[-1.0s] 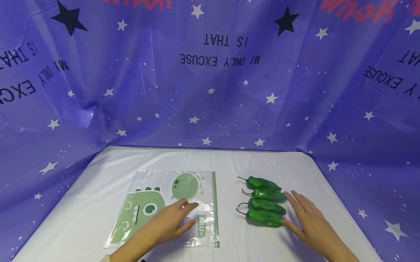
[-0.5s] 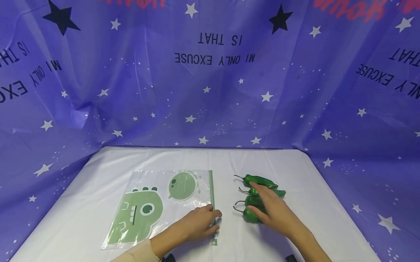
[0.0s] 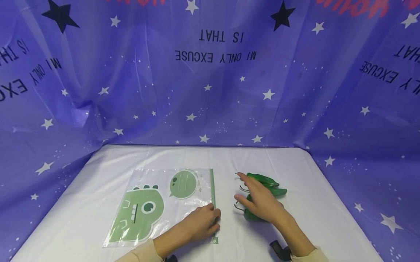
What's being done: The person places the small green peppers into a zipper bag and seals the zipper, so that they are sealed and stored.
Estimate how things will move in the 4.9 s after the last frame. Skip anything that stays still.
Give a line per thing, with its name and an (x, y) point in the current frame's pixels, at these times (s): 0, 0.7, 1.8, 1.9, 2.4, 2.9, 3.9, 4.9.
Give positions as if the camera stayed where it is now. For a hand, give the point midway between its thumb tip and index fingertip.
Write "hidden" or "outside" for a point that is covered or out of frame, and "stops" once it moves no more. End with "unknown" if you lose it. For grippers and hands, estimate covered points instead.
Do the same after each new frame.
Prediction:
left hand: (218, 225) (214, 226) (210, 219) (209, 217) (206, 208) (200, 200) (197, 207) (198, 193)
right hand: (236, 186) (229, 182) (214, 185) (214, 187) (211, 188) stops

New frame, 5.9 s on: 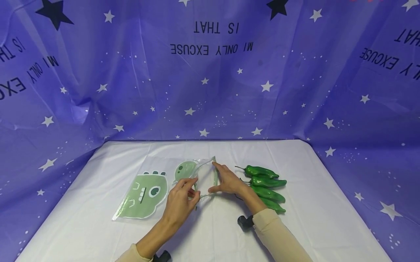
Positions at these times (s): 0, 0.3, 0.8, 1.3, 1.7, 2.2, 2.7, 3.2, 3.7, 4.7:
small green pepper: (261, 172) (261, 172) (261, 172) (261, 172) (260, 172) (260, 172) (259, 172) (261, 168) (256, 163) (232, 166)
right hand: (209, 177) (213, 174) (255, 166) (280, 171) (275, 174) (273, 175) (273, 176) (276, 172) (271, 166) (245, 165)

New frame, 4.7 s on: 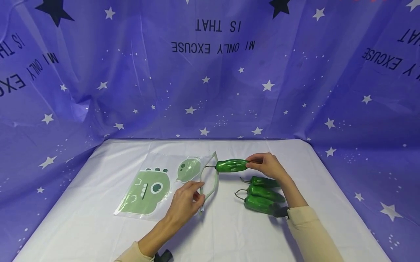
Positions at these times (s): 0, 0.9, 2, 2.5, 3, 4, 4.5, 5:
small green pepper: (232, 166) (224, 165) (212, 166) (211, 167) (209, 167) stops
left hand: (203, 190) (205, 191) (207, 187) (208, 187) (208, 187) (209, 185) stops
right hand: (245, 164) (236, 162) (222, 162) (220, 164) (218, 164) (215, 166) (219, 165) (237, 163)

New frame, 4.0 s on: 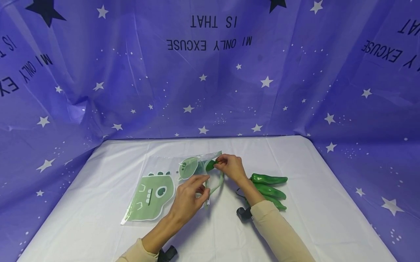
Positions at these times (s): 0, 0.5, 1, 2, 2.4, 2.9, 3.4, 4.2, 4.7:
small green pepper: (268, 179) (268, 179) (268, 179) (266, 179) (266, 179) (268, 178) (263, 169) (240, 166) (229, 170)
right hand: (214, 164) (218, 164) (236, 161) (282, 179) (283, 180) (286, 179) (283, 171) (259, 164) (245, 168)

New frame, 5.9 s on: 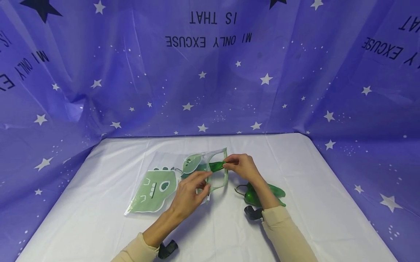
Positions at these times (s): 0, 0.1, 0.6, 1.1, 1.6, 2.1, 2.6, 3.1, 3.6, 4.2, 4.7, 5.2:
small green pepper: (274, 191) (274, 191) (274, 191) (274, 191) (274, 191) (274, 191) (274, 191) (274, 191) (274, 191) (274, 191) (258, 189) (258, 188)
right hand: (223, 164) (221, 164) (219, 161) (217, 161) (216, 163) (217, 164) (220, 163) (240, 165) (272, 172) (280, 185) (279, 191) (279, 190)

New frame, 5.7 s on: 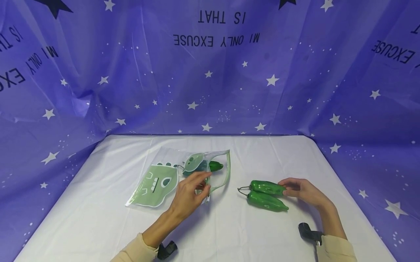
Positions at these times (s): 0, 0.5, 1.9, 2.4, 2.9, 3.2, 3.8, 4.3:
small green pepper: (268, 188) (268, 186) (261, 164) (247, 163) (237, 167) (232, 167) (224, 164) (220, 163)
right hand: (281, 190) (281, 188) (276, 167) (259, 164) (246, 167) (239, 167) (229, 163) (224, 162)

